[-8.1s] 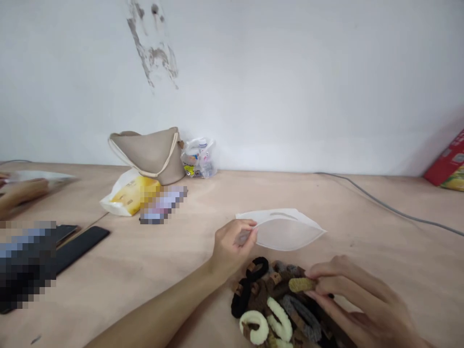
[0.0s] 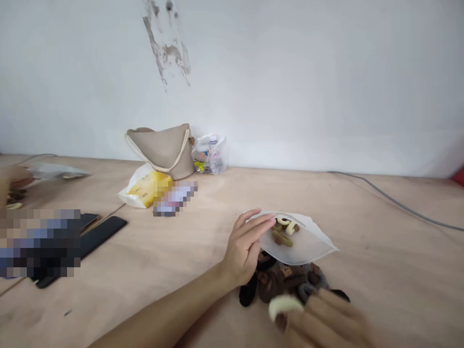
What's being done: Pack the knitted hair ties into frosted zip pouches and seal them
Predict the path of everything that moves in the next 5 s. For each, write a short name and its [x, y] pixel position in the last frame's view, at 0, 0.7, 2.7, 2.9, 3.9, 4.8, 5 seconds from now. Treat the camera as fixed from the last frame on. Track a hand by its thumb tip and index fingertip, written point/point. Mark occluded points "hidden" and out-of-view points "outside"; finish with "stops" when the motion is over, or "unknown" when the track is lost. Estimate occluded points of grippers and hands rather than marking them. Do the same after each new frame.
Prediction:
cream knitted hair tie: [285, 307] [286, 236] [284, 243] [285, 245] [291, 245] stops
black knitted hair tie: [265, 261] [265, 261] [280, 226] [280, 226] hidden hidden hidden
black knitted hair tie: hidden hidden hidden [309, 260] [275, 240] stops
black knitted hair tie: [338, 297] [338, 297] [338, 297] [337, 300] [336, 309] [357, 288] [337, 277]
right hand: [307, 305]/[291, 310] [262, 306]/[250, 307] unknown

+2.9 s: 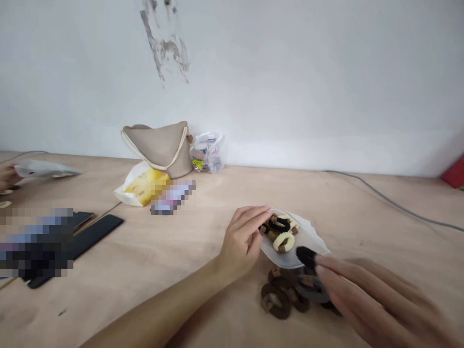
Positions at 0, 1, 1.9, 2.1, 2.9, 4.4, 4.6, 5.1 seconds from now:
cream knitted hair tie: [284, 243] [290, 243] [292, 242] [292, 243] [288, 243] [295, 236] stops
black knitted hair tie: [307, 257] [275, 237] [275, 237] [275, 237] hidden hidden hidden hidden
black knitted hair tie: [334, 293] [334, 304] [354, 283] [335, 272] [275, 238] [283, 235] stops
gray knitted hair tie: hidden hidden hidden hidden [314, 261] [323, 277] [305, 246] [302, 224]
gray knitted hair tie: [310, 287] [310, 287] [310, 287] [315, 286] [330, 282] [325, 307] [325, 307] [321, 309]
left hand: [256, 229]/[278, 215] [256, 234]/[279, 217] [257, 233]/[281, 217] [256, 231]/[281, 215] [253, 228]/[274, 209] [264, 233]/[283, 212] stops
right hand: [343, 296]/[315, 279] [336, 302]/[320, 294] [338, 274]/[323, 266] [331, 279]/[310, 273] [335, 279]/[319, 265] [342, 302]/[325, 295] [335, 274]/[313, 267] [331, 315]/[315, 310]

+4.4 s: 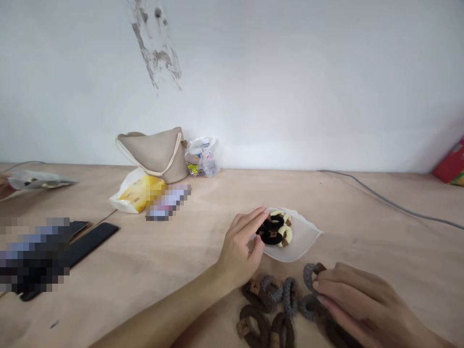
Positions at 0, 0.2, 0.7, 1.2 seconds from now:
gray knitted hair tie: [314, 276] [296, 247] [293, 225] hidden
gray knitted hair tie: [312, 307] [312, 307] [310, 309] [277, 228]
right hand: [332, 301]/[316, 295] [324, 273]/[303, 267] [321, 314]/[306, 311] [307, 273]/[283, 267]

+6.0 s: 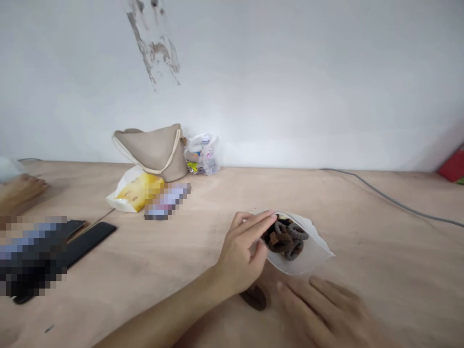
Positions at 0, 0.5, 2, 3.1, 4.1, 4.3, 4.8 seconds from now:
frosted zip pouch: [297, 244] [295, 241] [290, 232] [280, 232] [284, 274] [284, 274] [286, 279]
brown knitted hair tie: [253, 296] [253, 296] [279, 228] hidden hidden hidden hidden
brown knitted hair tie: [293, 271] [287, 249] hidden hidden hidden hidden hidden
left hand: [258, 239]/[283, 218] [257, 240]/[283, 217] [246, 229]/[254, 233] [232, 211]/[221, 204] [294, 282]/[280, 239] [297, 302]/[279, 239] [281, 332]/[265, 243]
right hand: [301, 297]/[282, 287] [323, 290]/[291, 269] [346, 242]/[334, 241] [343, 218]/[321, 219] [293, 295]/[280, 239] [284, 311]/[282, 240] [298, 320]/[303, 238]

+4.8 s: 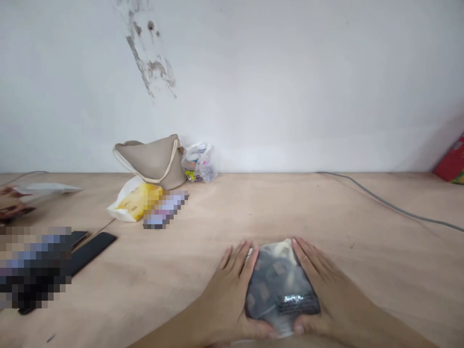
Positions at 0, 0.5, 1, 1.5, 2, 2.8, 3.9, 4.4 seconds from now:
frosted zip pouch: [279, 286] [279, 285] [280, 282] [287, 284] [281, 279] [285, 275] [294, 266] [293, 288]
left hand: [274, 339]/[260, 249] [306, 334]/[277, 249] [294, 346]/[280, 248] [279, 346]/[274, 251] outside/[330, 337] [231, 301]/[233, 293] [242, 269]/[247, 275] [251, 278]/[258, 281]
right hand: [292, 327]/[296, 244] [279, 270]/[268, 242] [274, 312]/[277, 244] [305, 313]/[307, 251] [344, 304]/[330, 274] [347, 296]/[338, 279] [355, 271]/[350, 277] [332, 296]/[316, 301]

